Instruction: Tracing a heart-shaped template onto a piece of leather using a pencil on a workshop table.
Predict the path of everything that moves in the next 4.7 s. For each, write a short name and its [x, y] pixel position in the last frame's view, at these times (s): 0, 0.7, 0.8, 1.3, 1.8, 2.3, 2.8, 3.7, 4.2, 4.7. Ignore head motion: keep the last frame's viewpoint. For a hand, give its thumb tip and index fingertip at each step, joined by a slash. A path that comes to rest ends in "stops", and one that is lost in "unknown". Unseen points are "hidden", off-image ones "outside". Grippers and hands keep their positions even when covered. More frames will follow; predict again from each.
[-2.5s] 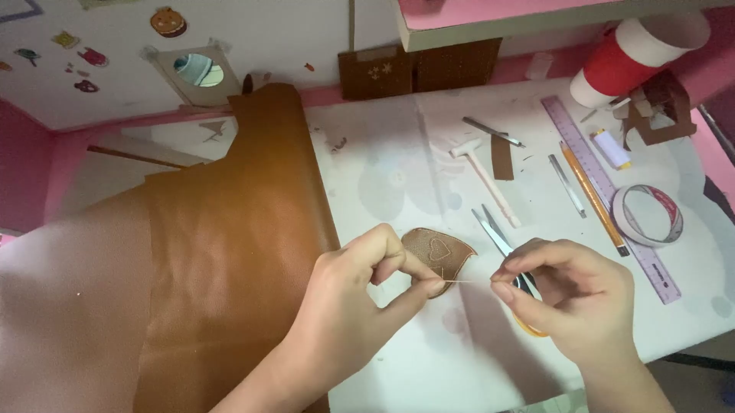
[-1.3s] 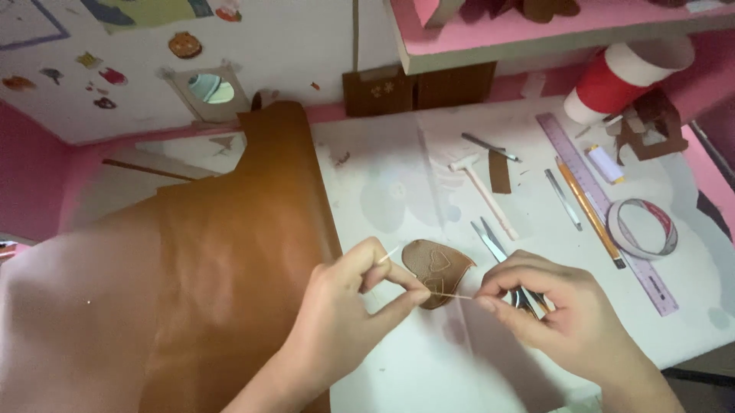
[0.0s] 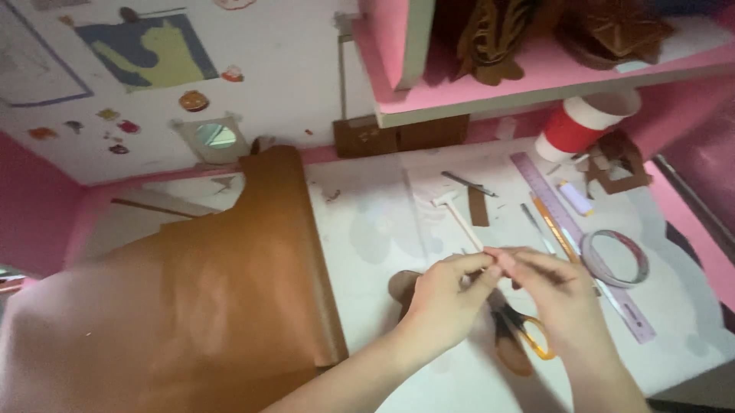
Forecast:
heart-shaped leather template: [404, 287] [404, 287] [404, 287] [412, 306] [512, 279] [473, 288] [482, 288] [416, 333] [419, 306] [418, 309]
large brown leather sheet with beige backing: [247, 281] [246, 291] [245, 291] [246, 296] [358, 255] [360, 262] [360, 258] [341, 252] [328, 255] [329, 250]
orange-handled scissors: [511, 318] [511, 318] [511, 318] [511, 318] [511, 318] [511, 318] [511, 318] [511, 318] [501, 311] [494, 289]
small white mallet: [462, 223] [462, 223] [462, 223] [462, 223] [462, 223] [462, 223] [462, 223] [462, 223] [462, 223] [478, 217]
needle with pale thread: [494, 259] [505, 235] [507, 231] [515, 214] [515, 214] [515, 214] [515, 214] [515, 214] [515, 214] hidden
left hand: [500, 266]/[505, 281] [198, 356]/[139, 322] [206, 353]/[145, 316] [183, 340]/[189, 309] [412, 296]/[424, 247] [340, 333]/[341, 289] [345, 318]/[350, 294] [384, 326]/[387, 332] [394, 314]/[399, 321] [393, 318]/[406, 314]
right hand: [500, 261]/[488, 257] [567, 182]/[563, 177] [528, 192]/[529, 192] [414, 307]/[416, 271] [531, 269]/[518, 244] [500, 264]/[482, 257] [510, 270]/[508, 253] [420, 404]/[407, 367] [515, 348]/[536, 338] [505, 322]/[523, 310]

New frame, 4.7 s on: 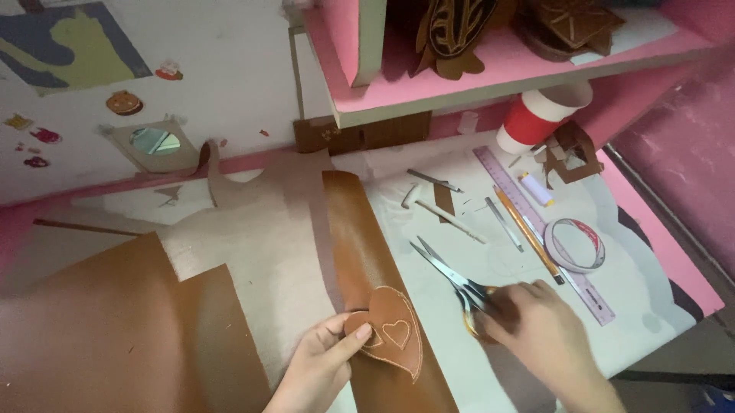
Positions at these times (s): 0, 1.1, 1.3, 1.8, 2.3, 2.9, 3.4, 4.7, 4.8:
heart-shaped leather template: [389, 330] [390, 332] [389, 331] [391, 332] [456, 379] [424, 351] [419, 349] [404, 359] [403, 360]
large brown leather sheet with beige backing: [293, 264] [289, 267] [288, 268] [289, 267] [329, 276] [327, 269] stops
orange pencil: [528, 234] [528, 234] [525, 231] [541, 172] [643, 266] [501, 340] [462, 326] [425, 392] [438, 391]
orange-handled scissors: [465, 287] [471, 252] stops
left hand: [366, 330]/[379, 324] [365, 329]/[380, 317] [365, 328]/[379, 318] [368, 329]/[382, 320] [420, 368]/[420, 362] [411, 354]/[397, 350] [421, 407]/[427, 375] [439, 395]/[411, 366] [442, 392]/[422, 387]
right hand: [478, 320]/[494, 305] [509, 188]/[513, 192] [494, 188]/[506, 186] [571, 133]/[571, 130] [725, 250]/[717, 250] [480, 338]/[468, 324] [436, 342]/[448, 316] [422, 342]/[443, 351] [432, 339]/[454, 349]

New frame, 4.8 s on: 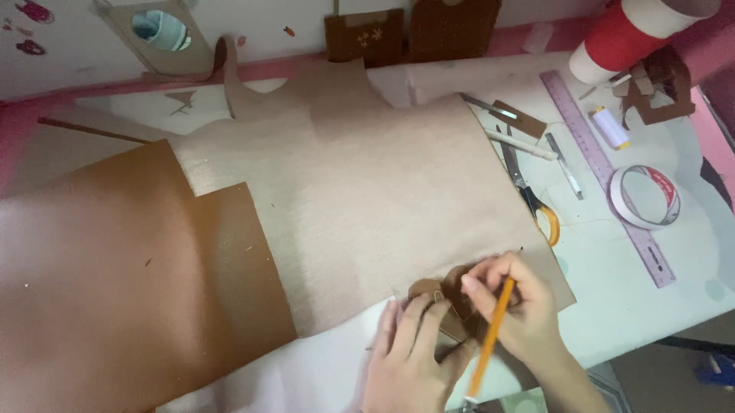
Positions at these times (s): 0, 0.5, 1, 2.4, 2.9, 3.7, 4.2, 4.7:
heart-shaped leather template: [436, 302] [455, 303] [453, 301] [447, 296] stops
orange pencil: [489, 341] [621, 308] [582, 296] [715, 263] [635, 311] [555, 280] [565, 252] [568, 247]
left hand: [478, 338]/[455, 331] [482, 343]/[488, 336] [468, 368]/[485, 336] [474, 371]/[480, 333] [473, 372]/[477, 334] [498, 385]/[466, 316] [499, 395]/[473, 308] [502, 399]/[474, 306]
right hand: [470, 284]/[495, 296] [550, 261]/[522, 265] [513, 248]/[509, 272] [726, 249]/[711, 258] [564, 241]/[565, 239] [461, 245]/[478, 274] [488, 215]/[481, 255] [487, 215]/[482, 259]

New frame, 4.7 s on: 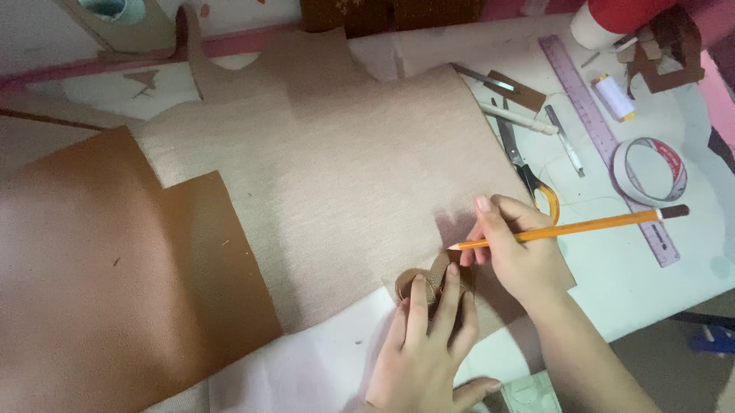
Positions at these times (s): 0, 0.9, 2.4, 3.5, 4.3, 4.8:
orange pencil: [568, 228] [502, 206] [459, 187] [532, 195] [579, 319] [586, 283]
left hand: [498, 387]/[468, 294] [497, 380]/[469, 293] [500, 377]/[466, 298] [500, 376]/[465, 298] [502, 374]/[471, 290] [501, 376]/[468, 272]
right hand: [481, 197]/[477, 245] [423, 225]/[469, 244] [411, 226]/[461, 220] [448, 211]/[491, 235] [480, 254]/[506, 281] [492, 241]/[508, 272]

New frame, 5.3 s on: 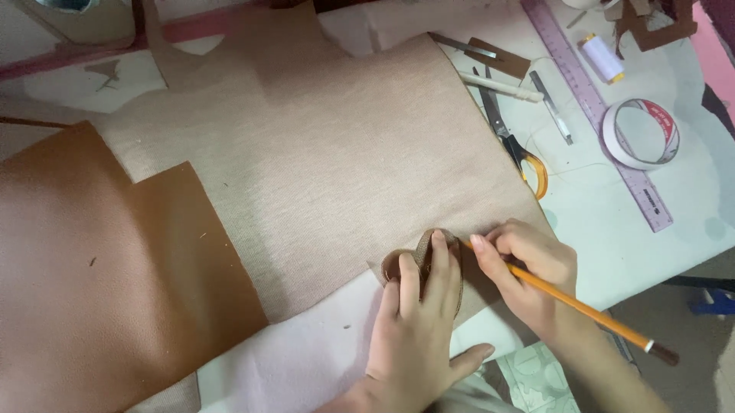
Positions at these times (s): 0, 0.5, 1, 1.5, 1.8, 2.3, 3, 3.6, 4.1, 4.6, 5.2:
orange pencil: [571, 302] [569, 345] [577, 330] [570, 323] [561, 338] [537, 361] [542, 374] [547, 375] [544, 380] [553, 391] [577, 386]
left hand: [490, 347]/[450, 250] [491, 350]/[452, 249] [444, 293]/[451, 251] [442, 289]/[452, 250] [451, 293]/[453, 249] [436, 289]/[451, 249] [436, 289]/[451, 250] [435, 291]/[452, 250] [437, 288]/[451, 250] [434, 292]/[452, 252] [454, 292]/[452, 250]
right hand: [476, 240]/[503, 270] [490, 275]/[491, 275] [542, 264]/[502, 249] [498, 251]/[485, 272] [495, 258]/[483, 285] [494, 292]/[481, 315] [498, 304]/[479, 323] [509, 310]/[483, 317] [501, 315]/[487, 336] [498, 327]/[483, 349] [508, 319]/[483, 331]

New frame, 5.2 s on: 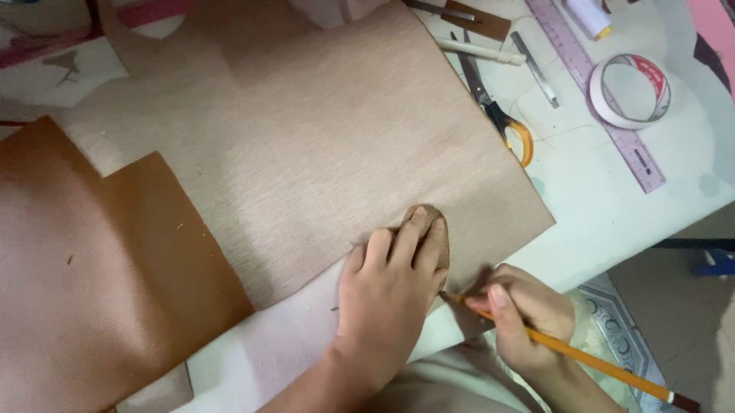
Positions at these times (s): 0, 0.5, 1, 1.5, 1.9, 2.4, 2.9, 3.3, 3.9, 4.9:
orange pencil: [568, 351] [569, 344] [568, 349] [565, 350] [567, 344] [558, 353] [556, 352] [555, 354] [521, 362] [516, 364]
left hand: [444, 266]/[439, 224] [441, 282]/[437, 224] [438, 278]/[432, 219] [426, 268]/[437, 221] [433, 277]/[437, 220] [438, 283]/[437, 222] [438, 283]/[434, 219] [383, 273]/[424, 283] [405, 289]/[420, 291] [414, 285]/[413, 285]
right hand: [497, 288]/[474, 302] [498, 287]/[474, 306] [494, 282]/[470, 305] [485, 286]/[460, 306] [492, 280]/[470, 305] [483, 290]/[465, 311] [485, 285]/[469, 313] [483, 289]/[464, 314] [470, 299]/[473, 332] [467, 300]/[470, 336]

